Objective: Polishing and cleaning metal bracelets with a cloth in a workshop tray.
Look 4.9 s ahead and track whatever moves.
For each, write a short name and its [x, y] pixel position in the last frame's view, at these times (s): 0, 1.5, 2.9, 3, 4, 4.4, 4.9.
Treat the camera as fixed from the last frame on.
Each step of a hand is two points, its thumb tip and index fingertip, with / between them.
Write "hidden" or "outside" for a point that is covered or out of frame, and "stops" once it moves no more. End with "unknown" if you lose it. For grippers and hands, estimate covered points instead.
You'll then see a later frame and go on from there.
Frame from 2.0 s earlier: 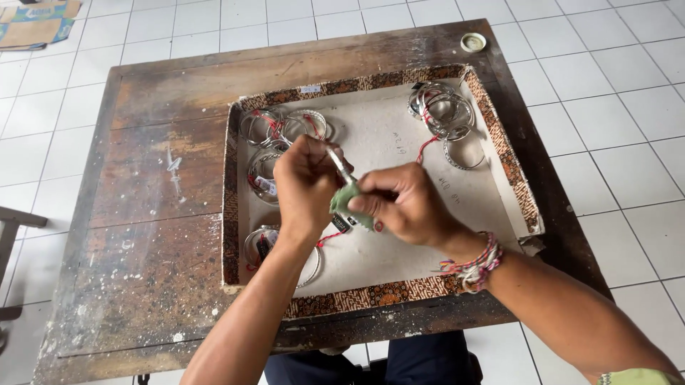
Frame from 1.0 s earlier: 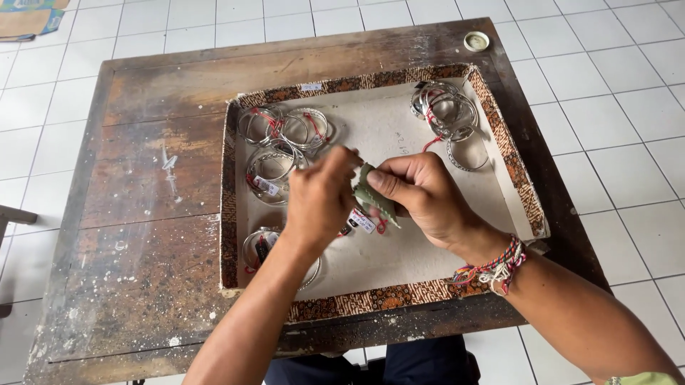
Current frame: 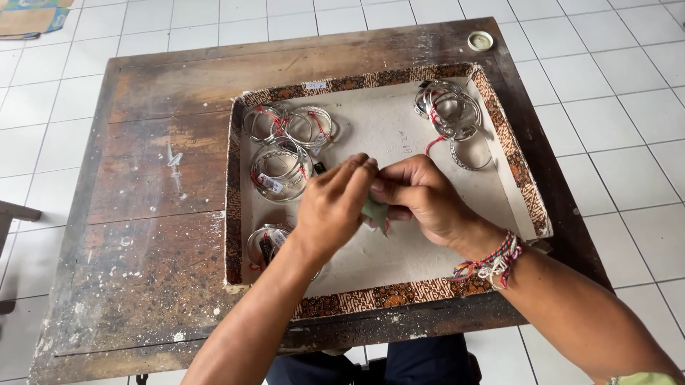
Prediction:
green polishing cloth: [374, 209] [372, 188] [375, 198] [369, 189] [376, 193] stops
left hand: [371, 171]/[379, 168] [352, 152]/[356, 160] [357, 170]/[375, 166] [351, 160]/[362, 158] [353, 175]/[367, 171] [348, 176]/[366, 166] [354, 173]/[359, 171]
right hand: [358, 187]/[373, 208] [365, 169]/[370, 195] [370, 177]/[381, 198] [367, 173]/[376, 195] [367, 176]/[367, 195] [369, 174]/[375, 195] [368, 170]/[367, 189]

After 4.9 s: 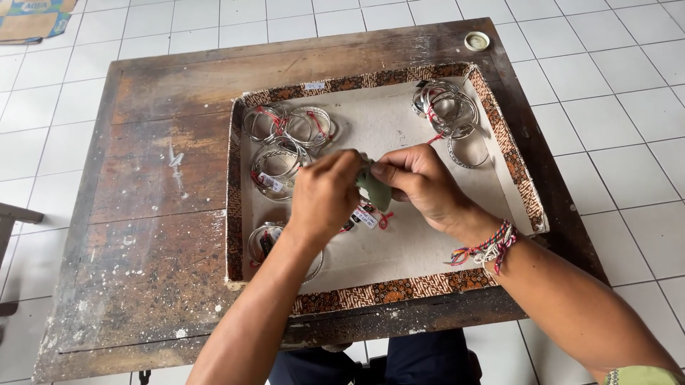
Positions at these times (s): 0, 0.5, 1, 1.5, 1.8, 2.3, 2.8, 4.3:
green polishing cloth: [374, 188] [370, 183] [389, 158] [384, 149] [381, 144] [381, 144] [384, 150] [384, 151]
silver bangle bracelet: [362, 173] [353, 171] [376, 167] [384, 162] [386, 160] [376, 158] [386, 156] [384, 161]
left hand: [354, 171]/[359, 170] [338, 153]/[341, 157] [370, 161]/[378, 167] [382, 170]/[384, 185] [388, 176]/[389, 189] [364, 157]/[373, 167] [385, 171]/[391, 188] [382, 164]/[392, 185]
right hand: [368, 169]/[367, 187] [361, 169]/[359, 185] [388, 143]/[382, 148] [394, 137]/[385, 137] [395, 138]/[384, 134] [396, 143]/[381, 129] [395, 139]/[388, 133] [397, 146]/[387, 142]

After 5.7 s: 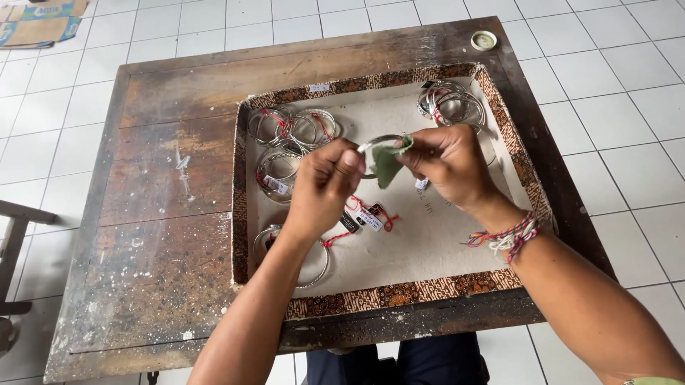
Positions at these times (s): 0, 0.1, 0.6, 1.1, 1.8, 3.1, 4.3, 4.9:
green polishing cloth: [389, 160] [388, 160] [389, 157] [384, 155] [382, 148] [384, 160] stops
silver bangle bracelet: [380, 155] [387, 150] [389, 175] [393, 149] [392, 145] [391, 182] [385, 145] [392, 175]
left hand: [356, 150]/[366, 173] [369, 158]/[374, 181] [385, 165]/[391, 185] [392, 170]/[399, 192] [385, 164]/[396, 186] [382, 167]/[391, 190] [379, 162]/[390, 185] [377, 163]/[387, 185]
right hand: [393, 150]/[395, 160] [396, 150]/[389, 150] [403, 143]/[389, 144] [389, 150]/[394, 180] [391, 145]/[390, 168] [399, 151]/[380, 155] [386, 152]/[384, 166] [411, 167]/[372, 141]

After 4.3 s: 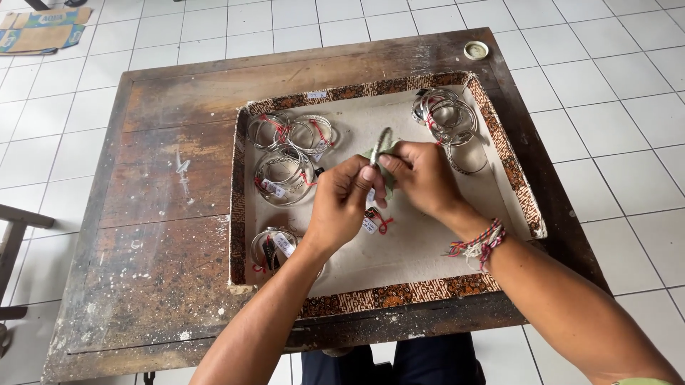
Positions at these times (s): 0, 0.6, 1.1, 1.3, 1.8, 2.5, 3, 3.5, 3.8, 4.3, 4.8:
silver bangle bracelet: [380, 149] [387, 178] [388, 178] [386, 164] [386, 178] [385, 158] [382, 153] [384, 170] [386, 158] [382, 183] [383, 179]
right hand: [382, 156]/[380, 170] [405, 170]/[368, 145] [391, 153]/[377, 156] [399, 147]/[385, 143] [393, 152]/[375, 151] [393, 151]/[380, 143] [385, 147]/[387, 162] [394, 150]/[379, 146] [390, 146]/[379, 140] [392, 158]/[368, 158] [390, 153]/[378, 158]

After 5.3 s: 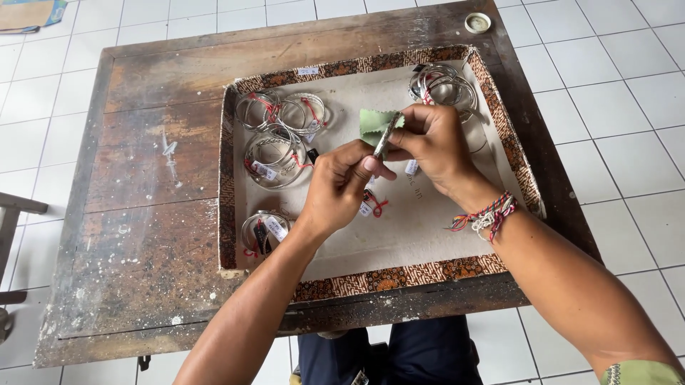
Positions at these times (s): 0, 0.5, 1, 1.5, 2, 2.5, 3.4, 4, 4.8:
silver bangle bracelet: [386, 136] [379, 143] [380, 154] [385, 132] [382, 162] [393, 137] [383, 153] [390, 137] [397, 134]
left hand: [383, 151]/[390, 174] [373, 150]/[380, 179] [370, 148]/[375, 174] [376, 154]/[383, 178] [372, 151]/[381, 176] [385, 158]/[388, 174] [374, 150]/[382, 171] [380, 153]/[388, 174] [389, 160]/[397, 169]
right hand: [382, 130]/[386, 129] [391, 121]/[382, 117] [386, 126]/[374, 132] [384, 127]/[382, 126] [382, 134]/[372, 138] [388, 124]/[388, 120] [391, 124]/[383, 126] [391, 123]/[390, 117] [377, 124]/[385, 134]

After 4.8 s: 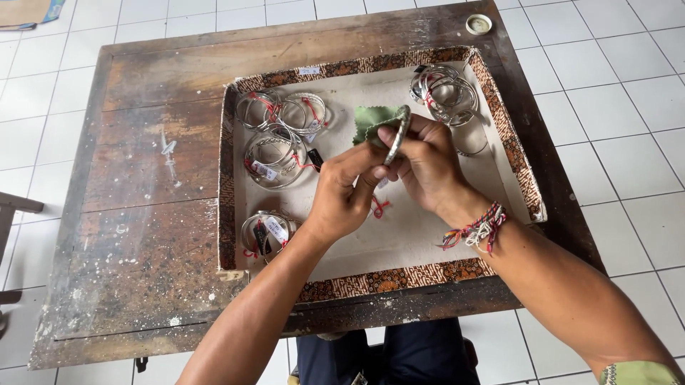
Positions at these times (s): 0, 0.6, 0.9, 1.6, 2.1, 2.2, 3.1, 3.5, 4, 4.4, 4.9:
green polishing cloth: [374, 123] [362, 133] [388, 121] [380, 124] [370, 130] [386, 128] [387, 127] [364, 134] [379, 131] [358, 138] [382, 126]
silver bangle bracelet: [397, 135] [384, 155] [391, 144] [389, 139] [382, 153] [388, 146] [392, 131] [374, 155] [387, 143] [381, 160] [391, 131]
left hand: [389, 161]/[397, 171] [383, 153]/[391, 175] [387, 158]/[399, 176] [379, 156]/[387, 174] [382, 151]/[390, 174] [387, 158]/[394, 182] [377, 150]/[387, 173] stops
right hand: [377, 125]/[385, 135] [372, 138]/[372, 139] [403, 124]/[395, 111] [384, 124]/[384, 122] [387, 126]/[378, 131] [395, 118]/[384, 118] [395, 120]/[394, 124] [377, 134]/[368, 144] [392, 129]/[387, 125] [376, 139]/[365, 146] [389, 121]/[391, 131]

